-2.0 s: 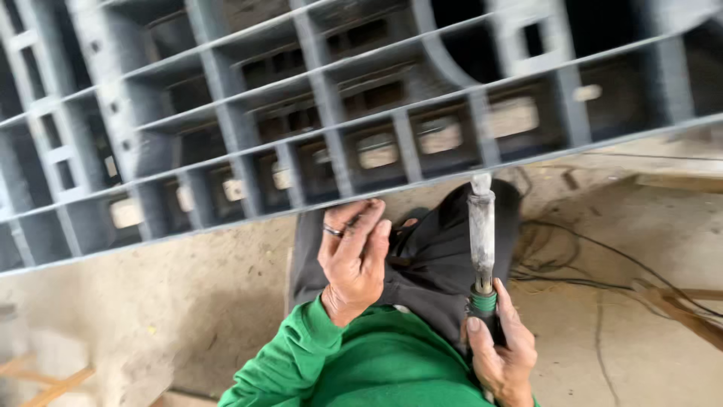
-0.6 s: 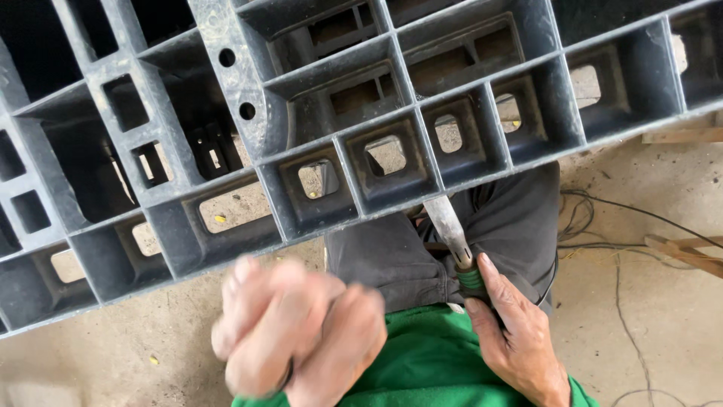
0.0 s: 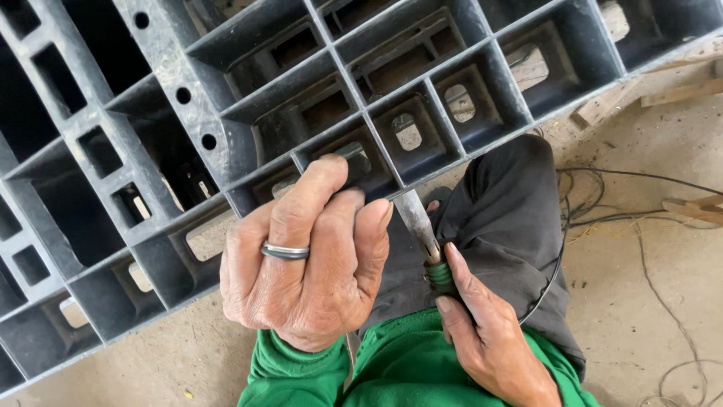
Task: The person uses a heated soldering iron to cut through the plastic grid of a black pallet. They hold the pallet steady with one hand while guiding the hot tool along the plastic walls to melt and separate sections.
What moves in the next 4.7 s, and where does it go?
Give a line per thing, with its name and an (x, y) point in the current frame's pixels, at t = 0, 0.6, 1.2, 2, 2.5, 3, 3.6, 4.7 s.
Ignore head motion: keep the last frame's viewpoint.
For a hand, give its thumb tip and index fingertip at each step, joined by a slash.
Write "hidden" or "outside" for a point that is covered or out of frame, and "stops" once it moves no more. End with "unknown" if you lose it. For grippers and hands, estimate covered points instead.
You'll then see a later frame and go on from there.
soldering iron with green and black handle: (433, 253) (432, 252) (475, 231) (476, 237) (532, 205) (494, 233) (497, 236) (481, 239)
small dark plastic strip: (352, 158) (348, 149) hidden hidden hidden hidden hidden (310, 195)
left hand: (383, 183)/(355, 191) (380, 191)/(353, 184) (367, 213)/(359, 202) (358, 152)/(342, 117) (358, 152)/(335, 113) (385, 193)/(370, 163) (367, 153)/(373, 142) (353, 166)/(358, 151)
right hand: (441, 304)/(450, 246) (443, 301)/(449, 244) (481, 280)/(495, 224) (479, 286)/(500, 225) (549, 272)/(554, 188) (500, 278)/(513, 220) (504, 274)/(516, 233) (491, 275)/(496, 234)

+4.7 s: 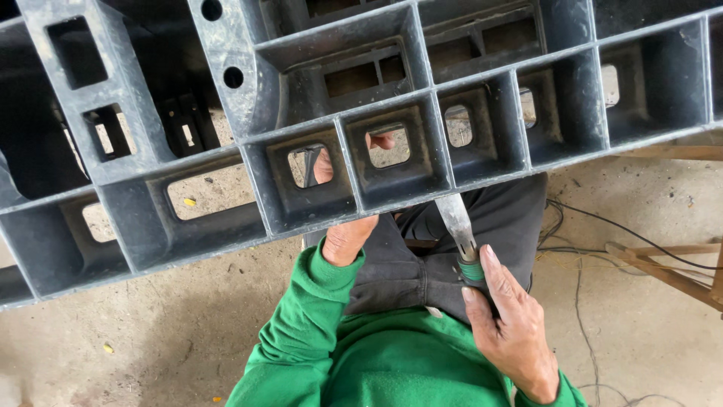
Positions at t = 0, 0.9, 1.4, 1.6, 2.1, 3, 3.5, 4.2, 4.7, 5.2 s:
soldering iron with green and black handle: (468, 251) (465, 246) (492, 244) (500, 238) (564, 214) (536, 234) (495, 250) (459, 239) stops
small dark plastic strip: (310, 166) (306, 165) (307, 164) (305, 165) (307, 163) (379, 163) (383, 157) stops
left hand: (364, 146)/(373, 132) (358, 154)/(362, 134) (367, 157)/(367, 139) (358, 158)/(363, 137) (369, 159)/(373, 139) (371, 140)/(381, 126) (372, 138)/(384, 126) (375, 139)/(387, 125) (358, 170)/(376, 141) (374, 144)/(386, 134)
right hand: (469, 289)/(485, 250) (461, 291)/(483, 241) (496, 308)/(522, 242) (516, 309)/(530, 231) (599, 271)/(593, 196) (546, 288)/(559, 219) (499, 294)/(518, 248) (453, 279)/(480, 240) (452, 281)/(475, 237) (451, 273)/(477, 234)

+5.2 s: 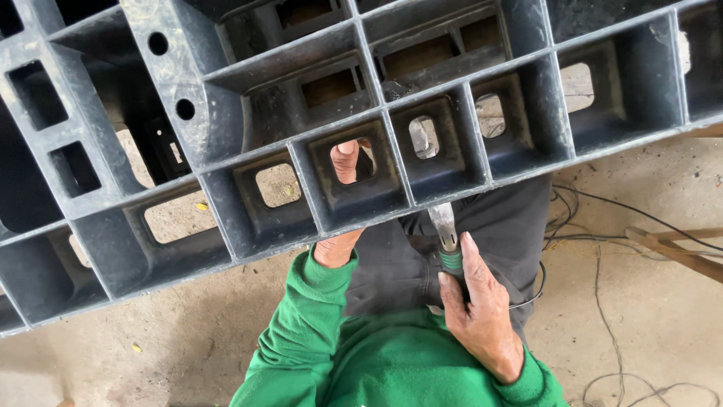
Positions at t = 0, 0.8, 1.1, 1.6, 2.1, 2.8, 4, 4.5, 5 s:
soldering iron with green and black handle: (448, 242) (455, 242) (455, 242) (464, 244) (466, 255) (479, 248) (469, 243) (462, 243) (456, 243)
small dark plastic strip: (364, 164) (366, 162) (365, 161) (362, 164) (364, 166) (362, 167) (357, 171) (356, 171) (291, 181)
left hand: (353, 152)/(366, 141) (352, 148)/(365, 138) (362, 173)/(356, 140) (352, 168)/(349, 138) (367, 165)/(361, 139) (361, 155)/(365, 139) (347, 183)/(351, 151) (358, 176)/(351, 149) (353, 174)/(347, 162)
right hand: (445, 274)/(468, 235) (451, 277)/(475, 234) (451, 277)/(474, 233) (461, 282)/(486, 239) (465, 299)/(484, 251) (485, 298)/(501, 243) (474, 285)/(487, 234) (467, 278)/(479, 236) (458, 278)/(471, 237)

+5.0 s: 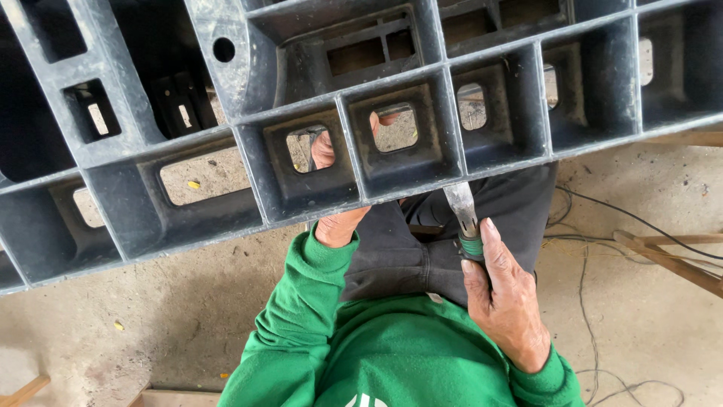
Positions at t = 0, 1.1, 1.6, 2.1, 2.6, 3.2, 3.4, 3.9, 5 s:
soldering iron with green and black handle: (469, 227) (466, 238) (529, 219) (579, 193) (590, 188) (619, 191) (629, 194) (592, 203) (541, 221)
left hand: (374, 147)/(370, 132) (347, 138)/(360, 128) (350, 134)/(368, 122) (366, 135)/(381, 117) (381, 137)/(387, 120) (380, 145)/(376, 113) (391, 149)/(384, 120) (372, 140)/(376, 116) (357, 138)/(369, 122)
right hand: (469, 262)/(486, 221) (462, 278)/(487, 232) (545, 282)/(560, 207) (608, 249)/(608, 175) (619, 244)/(620, 169) (647, 246)/(648, 173) (656, 251)/(662, 178) (619, 260)/(627, 190) (562, 285)/(572, 208)

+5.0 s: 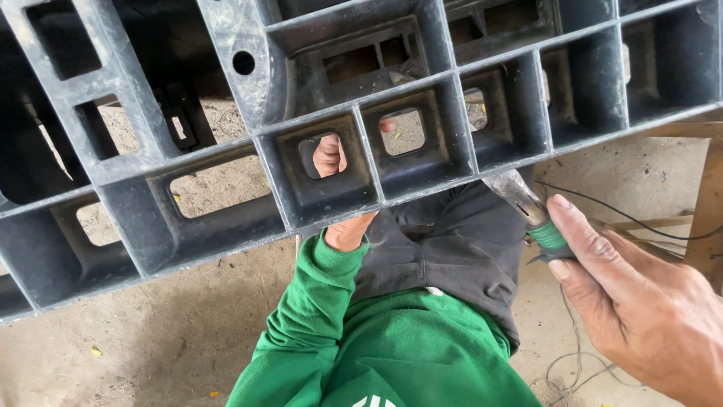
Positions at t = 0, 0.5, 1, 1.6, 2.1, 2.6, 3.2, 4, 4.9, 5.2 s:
soldering iron with green and black handle: (535, 215) (556, 196) (573, 191) (596, 186) (602, 185) (610, 186) (626, 196) (530, 220) (469, 237) (459, 237)
right hand: (558, 274)/(564, 201) (590, 251)/(586, 177) (608, 239)/(600, 168) (630, 229)/(622, 162) (628, 227)/(621, 161) (637, 228)/(632, 160) (653, 239)/(653, 175) (546, 273)/(554, 207) (472, 279)/(490, 229) (459, 274)/(476, 231)

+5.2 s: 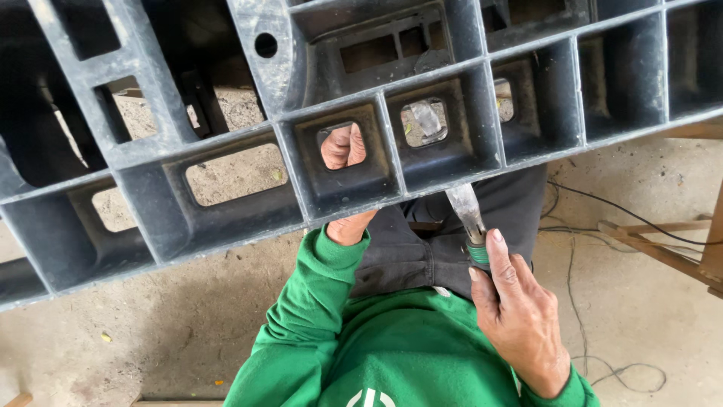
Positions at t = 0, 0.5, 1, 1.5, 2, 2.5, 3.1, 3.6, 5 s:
soldering iron with green and black handle: (476, 234) (473, 231) (496, 230) (497, 230) (477, 239) (438, 242) (417, 248) (349, 247) (341, 247)
small dark plastic strip: hidden hidden hidden hidden hidden hidden (596, 138) (569, 131) hidden
left hand: (363, 128)/(381, 132) (359, 130)/(368, 133) (361, 131)/(374, 133) (363, 125)/(376, 135) (368, 144)/(371, 128) (460, 303)/(458, 279) (444, 313)/(411, 266) (366, 318)/(328, 265) (341, 327)/(296, 251)
right hand: (474, 272)/(494, 228) (473, 283)/(492, 230) (506, 289)/(526, 234) (510, 289)/(523, 224) (484, 289)/(500, 235) (451, 324)/(458, 295) (555, 144)/(561, 113) (553, 95)/(576, 60) (547, 83)/(571, 60)

